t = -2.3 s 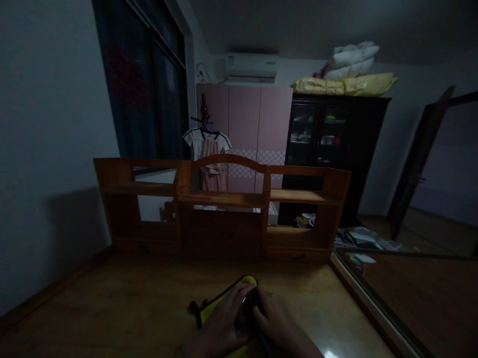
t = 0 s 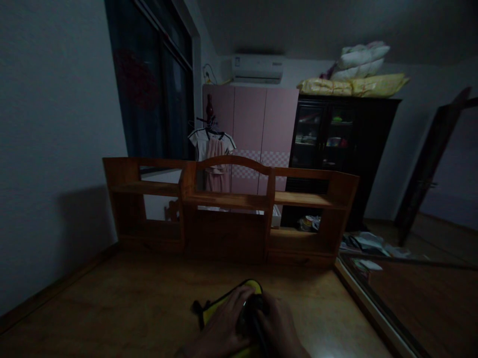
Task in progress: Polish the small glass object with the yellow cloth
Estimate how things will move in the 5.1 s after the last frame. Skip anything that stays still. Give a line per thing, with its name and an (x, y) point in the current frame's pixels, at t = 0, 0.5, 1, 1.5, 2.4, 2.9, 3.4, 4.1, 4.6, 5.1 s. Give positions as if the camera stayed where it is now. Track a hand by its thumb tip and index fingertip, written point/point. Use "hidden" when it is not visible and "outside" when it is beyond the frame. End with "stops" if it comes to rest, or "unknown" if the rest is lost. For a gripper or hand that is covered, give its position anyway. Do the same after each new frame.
left hand: (254, 339)/(255, 293) (252, 337)/(256, 292) (253, 336)/(254, 292) (251, 335)/(253, 290) (253, 334)/(253, 291) (253, 334)/(257, 293) (252, 335)/(256, 292) (253, 335)/(259, 295) (244, 320)/(254, 296) (252, 336)/(260, 300)

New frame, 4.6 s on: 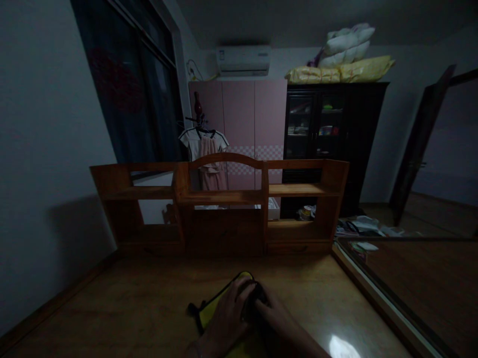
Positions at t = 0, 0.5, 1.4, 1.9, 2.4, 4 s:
yellow cloth with dark trim: (236, 318) (242, 318) (240, 327) (244, 324) (246, 322) (238, 318)
left hand: (247, 309)/(254, 286) (255, 323)/(260, 289) (246, 309)/(248, 284) (257, 323)/(257, 289) (253, 322)/(255, 289) (248, 318)/(262, 302)
right hand: (256, 301)/(250, 284) (262, 295)/(254, 284) (258, 305)/(249, 285) (262, 296)/(253, 286) (262, 298)/(259, 291) (255, 305)/(251, 285)

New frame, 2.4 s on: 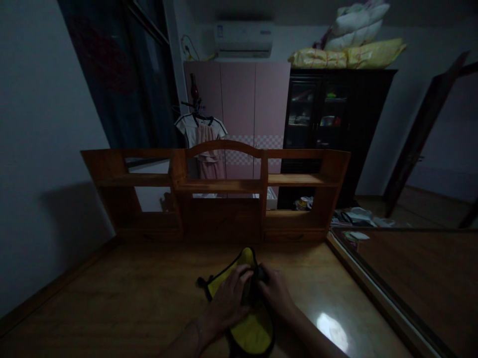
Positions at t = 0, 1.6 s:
left hand: (250, 301)/(253, 272) (245, 297)/(260, 283)

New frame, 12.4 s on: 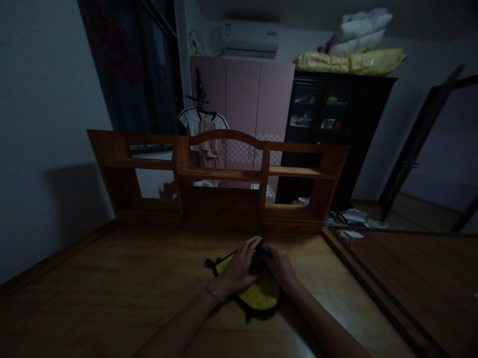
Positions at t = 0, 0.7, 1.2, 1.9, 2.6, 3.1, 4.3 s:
yellow cloth with dark trim: (251, 278) (246, 278) (251, 277) (247, 274) (247, 279) (250, 270) (297, 308)
small round glass object: (255, 261) (254, 256) (257, 264) (255, 260) (252, 256) (247, 248) (283, 240)
left hand: (257, 270)/(262, 241) (258, 267)/(259, 240) (263, 272)/(266, 244) (256, 266)/(265, 243) (258, 264)/(254, 234) (256, 256)/(243, 230) (292, 246)/(284, 231)
right hand: (264, 254)/(260, 253) (260, 258)/(255, 242) (264, 254)/(258, 248) (262, 254)/(260, 241) (261, 257)/(257, 245) (264, 255)/(271, 235) (345, 337)/(335, 323)

